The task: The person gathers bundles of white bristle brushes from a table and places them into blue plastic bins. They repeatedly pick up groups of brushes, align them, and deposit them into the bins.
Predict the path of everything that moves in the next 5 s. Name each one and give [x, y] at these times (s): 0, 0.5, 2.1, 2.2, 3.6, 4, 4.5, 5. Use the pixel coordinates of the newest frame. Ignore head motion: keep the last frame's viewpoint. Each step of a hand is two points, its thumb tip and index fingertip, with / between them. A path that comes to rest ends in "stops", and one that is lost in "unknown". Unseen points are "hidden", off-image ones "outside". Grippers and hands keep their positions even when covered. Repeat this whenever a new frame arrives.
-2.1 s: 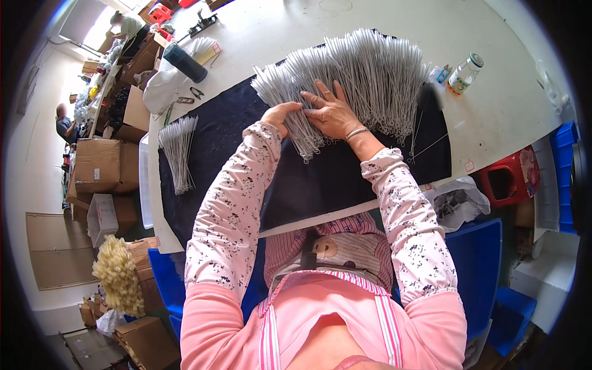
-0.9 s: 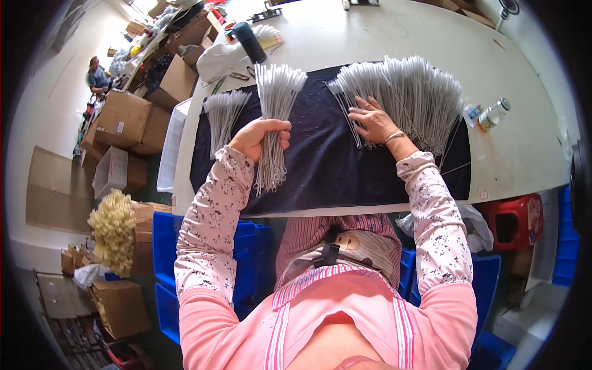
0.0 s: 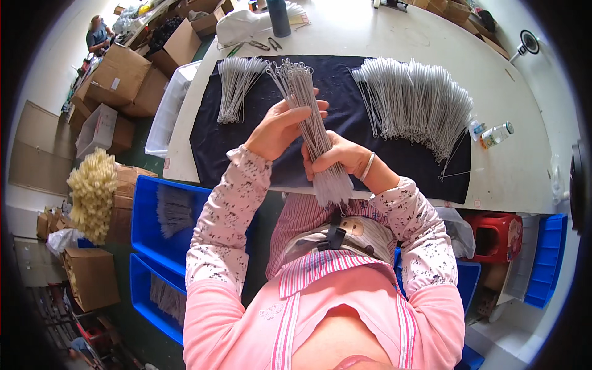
bundle of white bristle brushes: [313, 132] [294, 114] [332, 126] [332, 125] [331, 151] [319, 144] [346, 131] [326, 151]
left hand: [304, 107]/[314, 94] [277, 77]/[289, 87] [345, 100]/[343, 91] [347, 101]/[344, 92] [290, 70]/[283, 61] [298, 79]/[292, 69] [379, 137]/[373, 119] [374, 196]/[380, 187]
right hand: [318, 168]/[309, 158] [314, 115]/[322, 100] [348, 117]/[349, 111] [350, 116]/[350, 111] [338, 98]/[343, 80] [272, 83]/[288, 80] [375, 117]/[366, 91] [350, 113]/[334, 115]

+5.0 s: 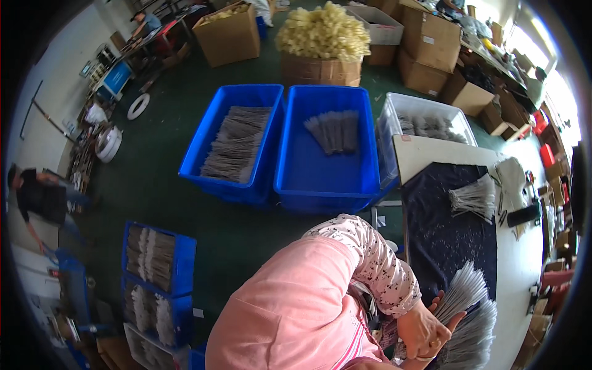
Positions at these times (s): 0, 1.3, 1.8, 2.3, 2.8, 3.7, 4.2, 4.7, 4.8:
bundle of white bristle brushes: [450, 305] [463, 273] [450, 262] [442, 249] [448, 260] [448, 268] stops
left hand: [427, 352]/[437, 354] [415, 308]/[421, 309] [412, 297]/[418, 294] [408, 285]/[421, 271] [407, 291]/[418, 287] [407, 295]/[422, 288] [408, 298]/[417, 296] [412, 297]/[423, 291] [411, 297]/[422, 292]
right hand: [473, 314]/[468, 300] [469, 291]/[468, 272] [455, 280]/[452, 278] [451, 274]/[449, 273] [450, 276]/[449, 271] [450, 279]/[447, 281] [449, 281]/[446, 283] [451, 279]/[450, 277] [452, 278]/[450, 275]

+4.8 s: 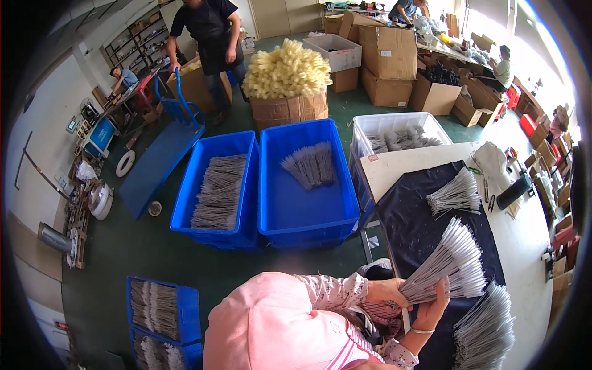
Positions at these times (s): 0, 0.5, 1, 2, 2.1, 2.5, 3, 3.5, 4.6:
bundle of white bristle brushes: [439, 268] [442, 266] [444, 271] [445, 279] [447, 279] [447, 284] [449, 285] [446, 284] [443, 271]
left hand: [406, 307]/[418, 299] [414, 301]/[427, 289] [418, 304]/[429, 291] [421, 304]/[427, 293] [424, 301]/[430, 290] [426, 299]/[420, 284] [426, 292]/[417, 281] [425, 293]/[416, 281] [422, 283]/[416, 275]
right hand: [445, 279]/[442, 277] [451, 280]/[444, 270] [454, 282]/[445, 271] [451, 289]/[445, 280] [452, 291]/[448, 280] [456, 293]/[446, 278] [455, 293]/[447, 279] [454, 293]/[448, 281] [452, 285]/[441, 270]

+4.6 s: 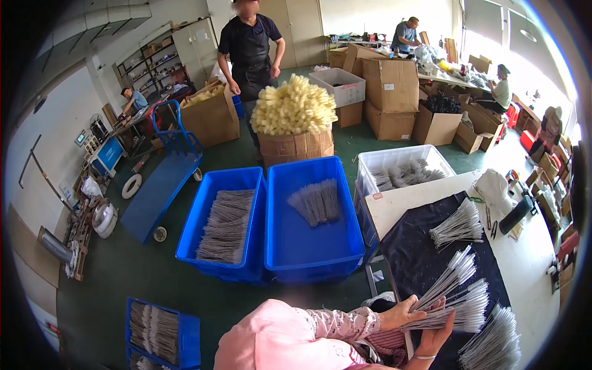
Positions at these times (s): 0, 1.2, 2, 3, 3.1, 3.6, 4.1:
bundle of white bristle brushes: [446, 301] [446, 308] [444, 314] [443, 315] [443, 316] [443, 314] [442, 305]
left hand: [425, 314]/[420, 307] [423, 315]/[424, 311] [423, 331]/[424, 317] [422, 333]/[423, 318] [422, 334]/[422, 318] [421, 336]/[422, 317] [415, 328]/[410, 313]
right hand: [456, 313]/[444, 300] [453, 319]/[445, 306] [451, 322]/[445, 311] [450, 323]/[445, 314] [450, 323]/[446, 314] [450, 322]/[446, 313] [444, 316]/[435, 305]

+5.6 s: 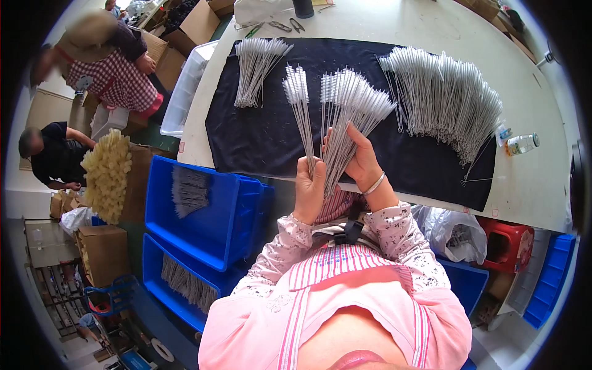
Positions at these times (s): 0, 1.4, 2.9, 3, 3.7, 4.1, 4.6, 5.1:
bundle of white bristle brushes: [335, 129] [324, 132] [333, 139] [330, 139] [292, 129] [275, 134] [276, 136] [286, 129]
left hand: [324, 165]/[320, 164] [337, 177]/[318, 167] [336, 182]/[322, 170] [337, 183]/[322, 172] [321, 183]/[310, 165] [308, 179]/[296, 166] [306, 176]/[297, 164] [307, 168]/[295, 155]
right hand: [351, 123]/[333, 128] [310, 133]/[319, 133] [490, 169]/[488, 176] [491, 169]/[491, 178] [316, 136]/[312, 140] [302, 131]/[305, 139] [293, 130]/[295, 135] [301, 123]/[301, 127]

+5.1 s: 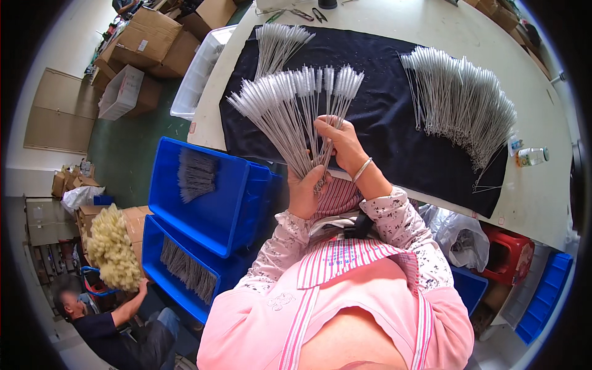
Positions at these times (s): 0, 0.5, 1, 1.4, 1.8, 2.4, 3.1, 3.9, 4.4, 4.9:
bundle of white bristle brushes: [302, 125] [308, 116] [319, 114] [319, 126] [311, 123] [326, 134] [336, 134] [346, 137] [354, 137] [368, 149]
left hand: [320, 167]/[308, 152] [324, 160]/[316, 146] [338, 168]/[335, 157] [341, 174]/[335, 156] [335, 178]/[328, 162] [338, 182]/[334, 168] [338, 177]/[334, 167] [329, 169]/[332, 171] [356, 190]/[353, 178] [291, 80]/[254, 67]
right hand: [317, 120]/[317, 124] [324, 111]/[324, 118] [335, 130]/[331, 124] [333, 125]/[326, 126] [332, 131]/[325, 130] [334, 135]/[333, 135] [348, 135]/[338, 132] [360, 135]/[349, 136] [366, 143]/[336, 137] [361, 147]/[353, 140]

